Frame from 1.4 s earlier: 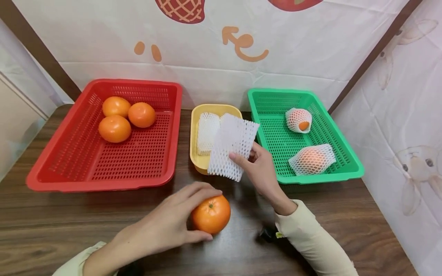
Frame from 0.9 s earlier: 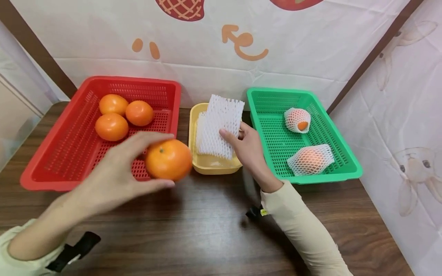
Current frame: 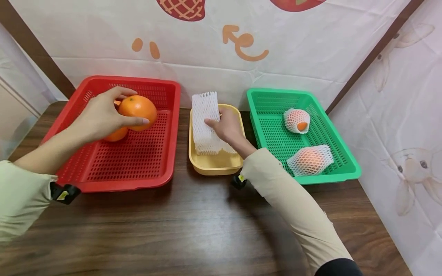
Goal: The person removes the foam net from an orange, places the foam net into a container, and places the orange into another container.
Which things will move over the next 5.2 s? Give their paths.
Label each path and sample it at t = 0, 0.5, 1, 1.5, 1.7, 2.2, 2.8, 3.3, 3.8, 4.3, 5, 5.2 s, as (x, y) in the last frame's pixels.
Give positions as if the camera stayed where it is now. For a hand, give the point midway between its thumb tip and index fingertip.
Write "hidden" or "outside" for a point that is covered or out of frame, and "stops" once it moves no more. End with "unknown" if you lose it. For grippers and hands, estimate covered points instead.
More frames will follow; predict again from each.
orange: (137, 113) (138, 118) (141, 122) (147, 127) stops
white foam net: (206, 121) (209, 128) (206, 131) (206, 130) stops
orange: (309, 162) (309, 162) (309, 162) (309, 162) (309, 162) (309, 162) (309, 162) (309, 162) (309, 162) (307, 162) (308, 146) (301, 145)
white foam net: (310, 161) (310, 161) (310, 161) (310, 161) (310, 161) (310, 161) (310, 161) (310, 161) (310, 161) (304, 160) (302, 145) (296, 143)
left hand: (135, 106) (135, 115) (139, 118) (143, 123) (143, 124) (142, 122) (151, 106) (189, 144) (228, 171) (246, 175) (250, 164) (249, 164)
right hand: (200, 118) (202, 120) (191, 133) (191, 134) (192, 132) (194, 125) (222, 113) (264, 124) (289, 144) (289, 159) (290, 140) (286, 141)

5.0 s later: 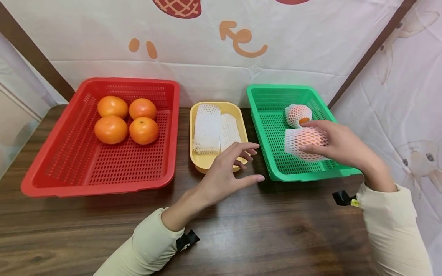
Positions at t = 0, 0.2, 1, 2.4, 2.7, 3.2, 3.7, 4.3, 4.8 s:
orange: (311, 143) (304, 143) (258, 172) (221, 200) stops
white foam net: (306, 143) (300, 143) (250, 172) (220, 197) stops
left hand: (252, 164) (251, 163) (233, 175) (209, 193) (214, 196) (209, 195) (214, 195) (208, 195) (214, 196)
right hand: (292, 137) (288, 139) (248, 164) (214, 192) (219, 189) stops

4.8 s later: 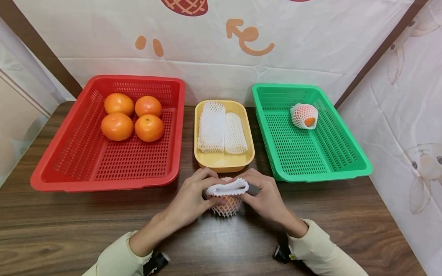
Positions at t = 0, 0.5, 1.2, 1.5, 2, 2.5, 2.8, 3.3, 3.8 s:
orange: (225, 199) (224, 197) (225, 195) (225, 195) (225, 196) (226, 194) (227, 196) (226, 196) (234, 187)
white foam net: (226, 194) (224, 193) (225, 190) (227, 189) (226, 184) (226, 183) (228, 182) (226, 178) (242, 148)
left hand: (218, 195) (211, 192) (215, 194) (216, 192) (215, 194) (214, 193) (218, 194) (215, 189) (226, 187)
right hand: (223, 188) (223, 187) (220, 188) (222, 185) (221, 185) (223, 185) (224, 183) (224, 182) (240, 160)

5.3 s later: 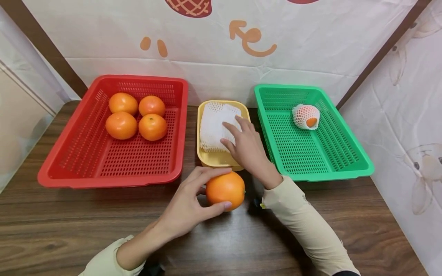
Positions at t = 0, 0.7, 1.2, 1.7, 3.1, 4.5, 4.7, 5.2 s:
orange: (226, 191) (211, 178) (184, 155) (142, 134) (119, 142) (113, 148) (106, 148) (106, 148)
left hand: (222, 187) (205, 174) (176, 150) (137, 127) (117, 134) (115, 131) (130, 135) (165, 139)
right hand: (214, 132) (219, 133) (210, 138) (210, 134) (216, 138) (268, 107) (281, 106) (294, 110)

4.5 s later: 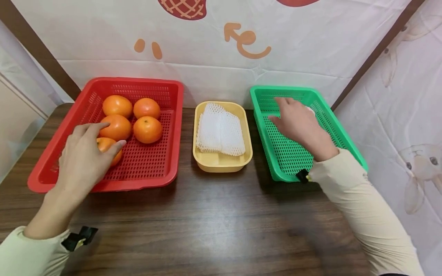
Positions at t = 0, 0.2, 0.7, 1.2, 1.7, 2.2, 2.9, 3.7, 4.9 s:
orange: hidden hidden (300, 118) (299, 118) (299, 118) (294, 114) (262, 120) (224, 164) (209, 198)
white foam net: (310, 111) (310, 111) (294, 117) (291, 118) (291, 118) (283, 116) (216, 120) (209, 163) (205, 192)
left hand: (109, 134) (125, 139) (159, 143) (185, 155) (205, 150) (225, 142) (225, 137) (212, 164) (203, 190)
right hand: (264, 109) (276, 108) (289, 112) (288, 117) (289, 114) (286, 109) (258, 120) (219, 156) (208, 186)

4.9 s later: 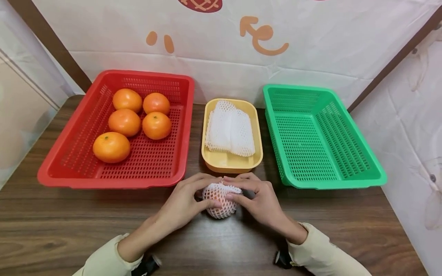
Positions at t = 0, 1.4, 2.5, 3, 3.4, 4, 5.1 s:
left hand: (213, 191) (211, 199) (205, 195) (211, 197) (210, 196) (210, 197) (212, 201)

